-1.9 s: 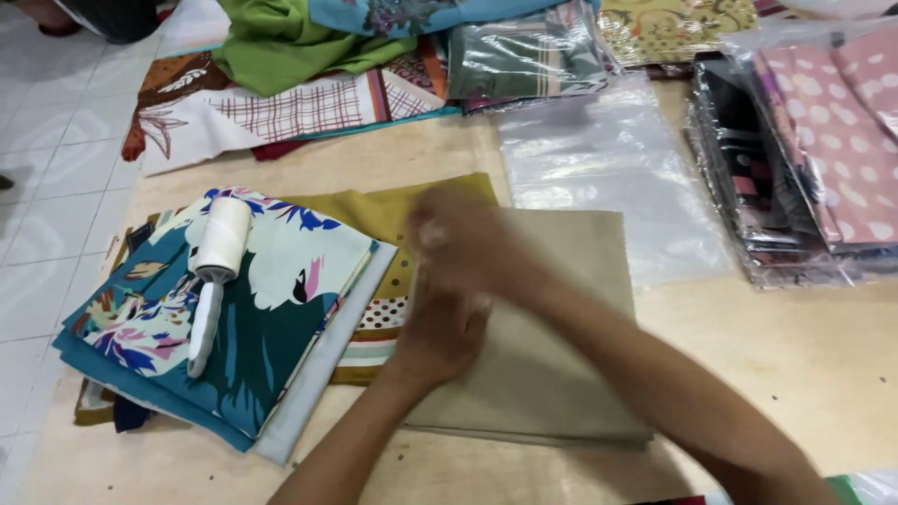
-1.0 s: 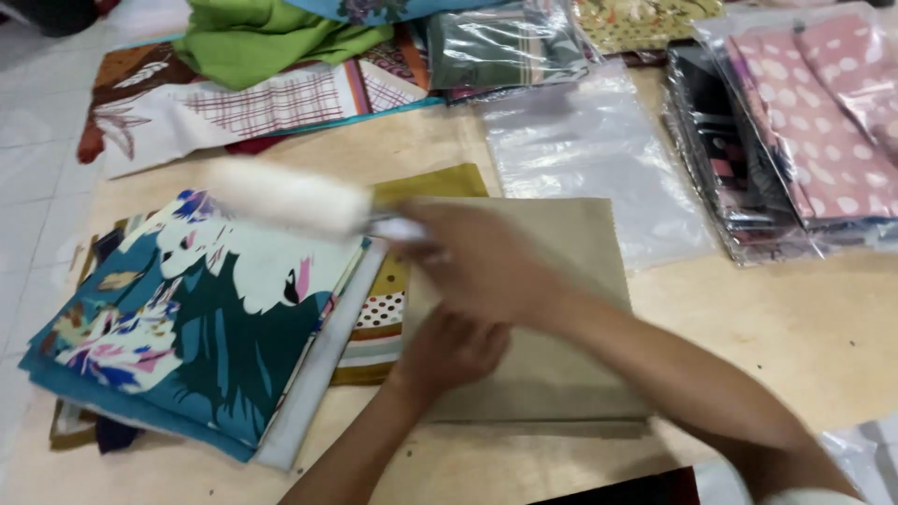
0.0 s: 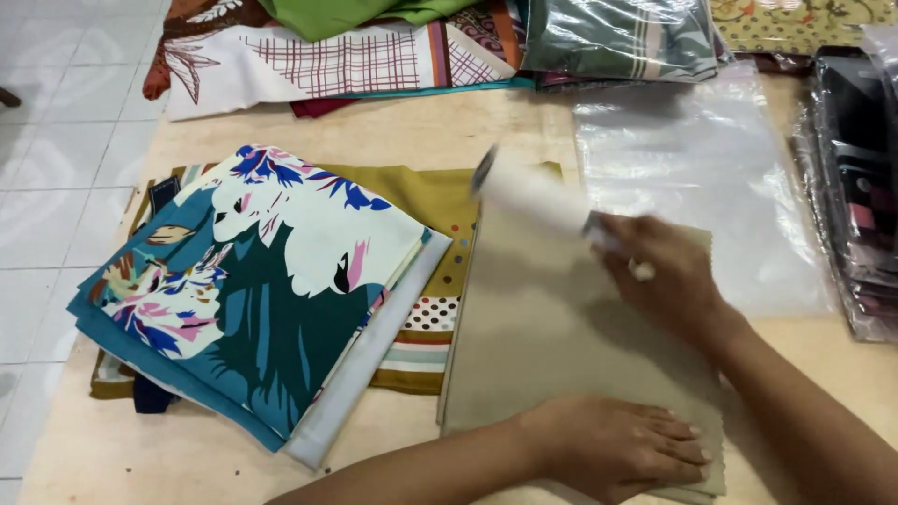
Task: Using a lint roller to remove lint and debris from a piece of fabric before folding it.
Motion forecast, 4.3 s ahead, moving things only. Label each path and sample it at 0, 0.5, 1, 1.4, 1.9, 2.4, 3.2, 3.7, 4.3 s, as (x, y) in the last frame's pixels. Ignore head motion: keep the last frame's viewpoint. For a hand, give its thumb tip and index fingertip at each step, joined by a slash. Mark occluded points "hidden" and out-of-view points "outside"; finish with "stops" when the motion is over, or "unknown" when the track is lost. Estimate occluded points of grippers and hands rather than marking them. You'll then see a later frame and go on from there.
white lint roller: (558, 210) (566, 181) (600, 246) (689, 181) (671, 248) (710, 242) (721, 437) (735, 407) outside
left hand: (666, 483)/(704, 477) (672, 483)/(721, 469) (556, 324)/(507, 260) (548, 322)/(505, 260) (551, 261)/(519, 206) (550, 260)/(518, 205) (588, 256)/(613, 232) (696, 300)/(720, 283) (678, 454)/(729, 450)
right hand: (605, 249)/(596, 219) (612, 229)/(615, 191) (654, 286)/(658, 246) (726, 251)/(725, 227) (710, 304)/(728, 273) (745, 300)/(755, 286) (784, 472)/(782, 441) (799, 463)/(812, 422) outside

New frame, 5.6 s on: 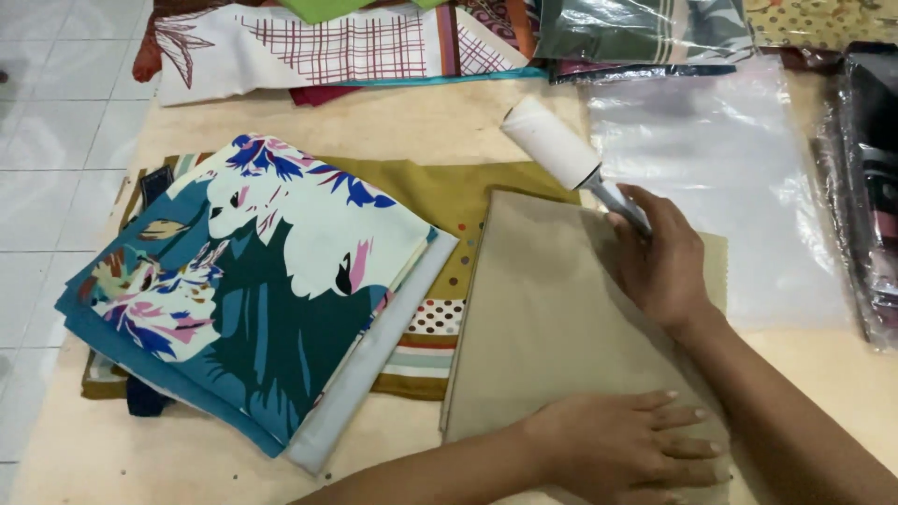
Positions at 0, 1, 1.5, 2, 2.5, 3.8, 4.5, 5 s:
white lint roller: (572, 161) (543, 332) (542, 421) (529, 438) (561, 348) (566, 385) (556, 371) (577, 331)
left hand: (680, 502)/(724, 477) (496, 246)/(507, 220) stops
right hand: (618, 219)/(623, 191) (597, 357)/(593, 334) (601, 440)/(596, 401) (592, 449)/(581, 414) (608, 377)/(610, 350) (618, 407)/(624, 377) (603, 397)/(613, 372) (624, 369)/(629, 335)

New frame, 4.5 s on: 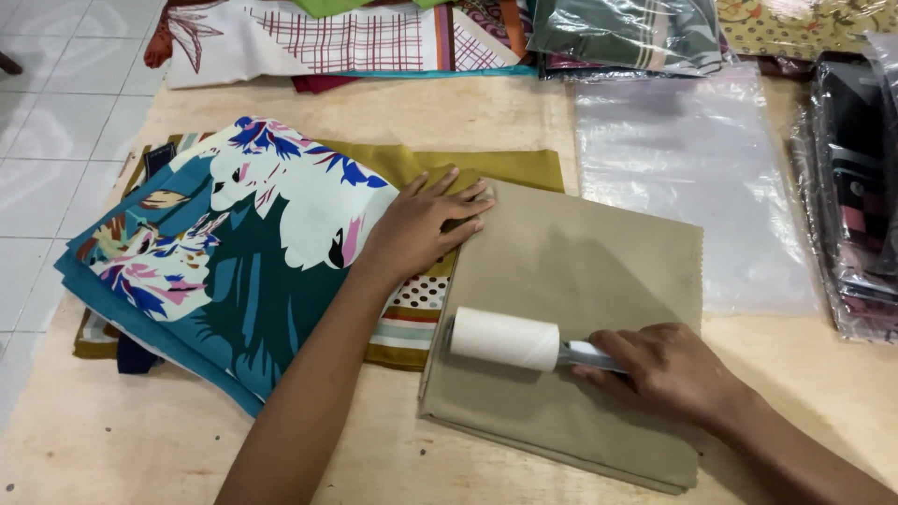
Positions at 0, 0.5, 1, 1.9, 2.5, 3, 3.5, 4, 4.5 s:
white lint roller: (536, 346) (558, 310) (535, 318) (538, 365) (563, 277) (534, 382) (557, 305) (543, 377) (550, 410)
right hand: (579, 371)/(590, 348) (602, 347)/(607, 314) (571, 347)/(586, 335) (581, 380)/(591, 359) (607, 318)/(613, 303) (575, 391)/(586, 371) (596, 334)/(615, 321) (593, 390)/(600, 364) (602, 397)/(606, 372)

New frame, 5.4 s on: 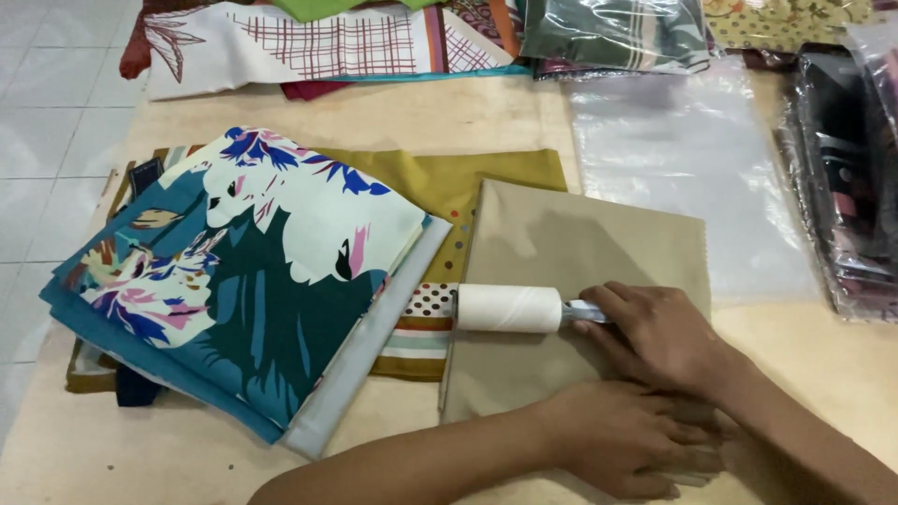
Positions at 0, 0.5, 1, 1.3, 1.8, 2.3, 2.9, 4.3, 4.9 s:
white lint roller: (539, 310) (537, 232) (558, 147) (639, 281) (612, 346) (612, 220) (607, 272) (656, 208) (731, 181)
left hand: (671, 490)/(719, 459) (674, 498)/(722, 471) (670, 498)/(714, 470) (668, 497)/(716, 466) (678, 503)/(725, 467) (676, 473)/(726, 470) (685, 500)/(731, 467) (689, 503)/(735, 472) (687, 500)/(731, 466)
right hand: (579, 326)/(589, 308) (577, 254)/(597, 243) (589, 175)/(609, 170) (673, 307)/(672, 279) (657, 366)/(655, 336) (653, 250)/(655, 225) (655, 296)/(654, 272) (696, 237)/(706, 211) (759, 213)/(773, 198)

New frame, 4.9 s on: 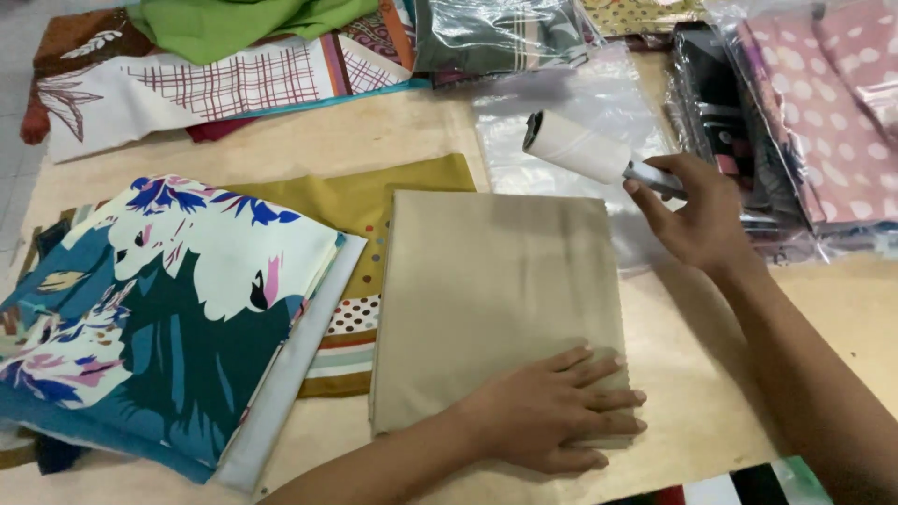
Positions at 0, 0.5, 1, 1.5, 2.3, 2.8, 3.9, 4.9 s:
white lint roller: (606, 159) (603, 313) (608, 183) (635, 238) (609, 183) (611, 253) (607, 243) (617, 234)
right hand: (633, 185)/(646, 169) (643, 340)/(641, 313) (634, 208)/(650, 186) (662, 246)/(663, 230) (633, 207)/(648, 189) (645, 264)/(648, 247) (650, 259)/(656, 233) (651, 253)/(654, 235)

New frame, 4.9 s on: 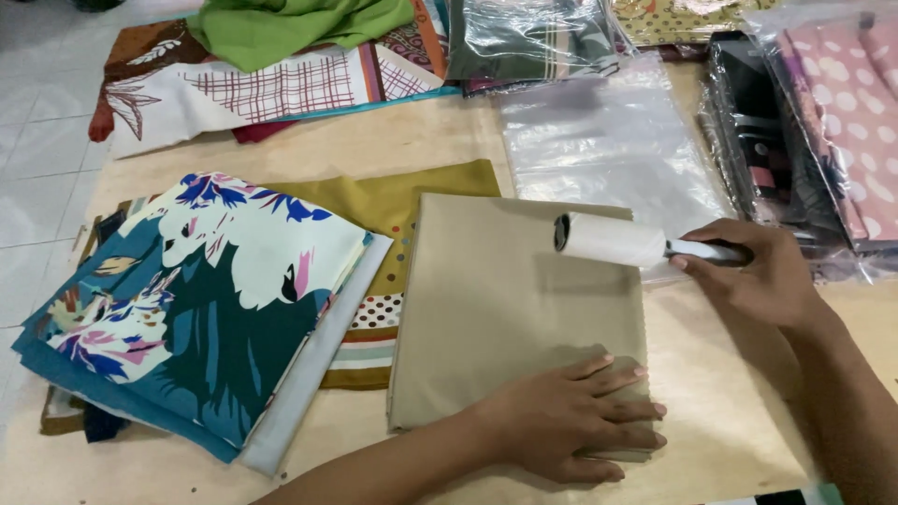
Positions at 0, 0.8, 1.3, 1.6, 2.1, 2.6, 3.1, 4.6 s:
white lint roller: (641, 245) (644, 263) (649, 202) (665, 249) (633, 278) (656, 227) (643, 212) (632, 208)
right hand: (675, 266)/(679, 247) (686, 278)/(685, 258) (678, 231)/(703, 213) (703, 275)/(701, 248) (676, 293)/(671, 271) (693, 253)/(698, 234) (680, 239)/(700, 217) (661, 234)/(688, 216)

